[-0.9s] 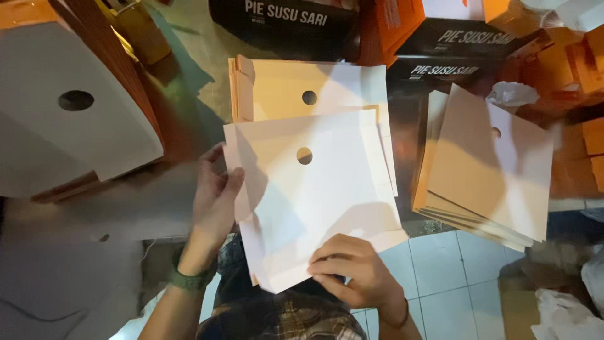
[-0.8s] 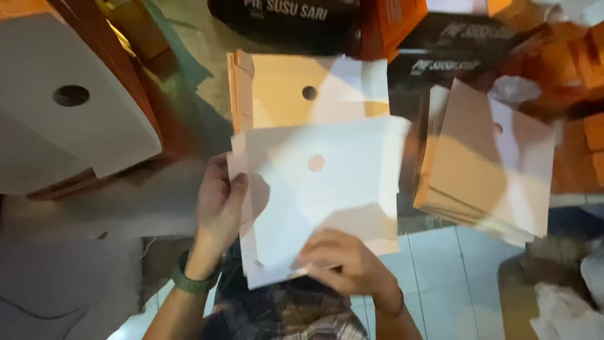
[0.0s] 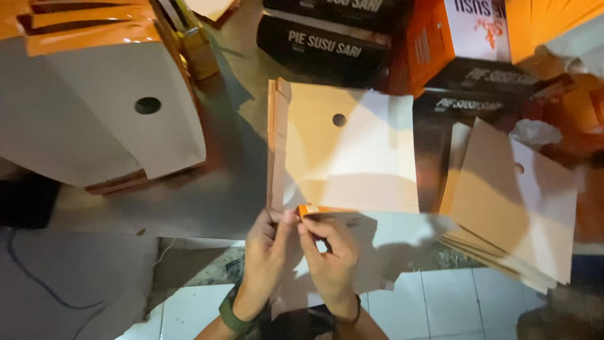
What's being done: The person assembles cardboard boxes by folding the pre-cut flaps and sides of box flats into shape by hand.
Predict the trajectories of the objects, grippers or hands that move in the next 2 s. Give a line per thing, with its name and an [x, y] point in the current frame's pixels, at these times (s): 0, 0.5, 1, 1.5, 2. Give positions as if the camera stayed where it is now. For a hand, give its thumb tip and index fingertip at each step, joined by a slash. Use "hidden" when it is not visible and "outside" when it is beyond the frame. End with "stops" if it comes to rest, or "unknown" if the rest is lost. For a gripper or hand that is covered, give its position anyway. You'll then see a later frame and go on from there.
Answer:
white and orange cardboard box flat with round hole: [349, 251] [346, 253] [345, 256] [345, 250] [325, 248]
left hand: [287, 215]/[290, 224] [291, 227]/[297, 234] [290, 233]/[292, 241] [295, 243]/[306, 227] [256, 243]/[297, 228]
right hand: [303, 226]/[303, 222] [299, 237]/[303, 229] [305, 238]/[305, 235] [306, 234]/[306, 236] [284, 265]/[292, 228]

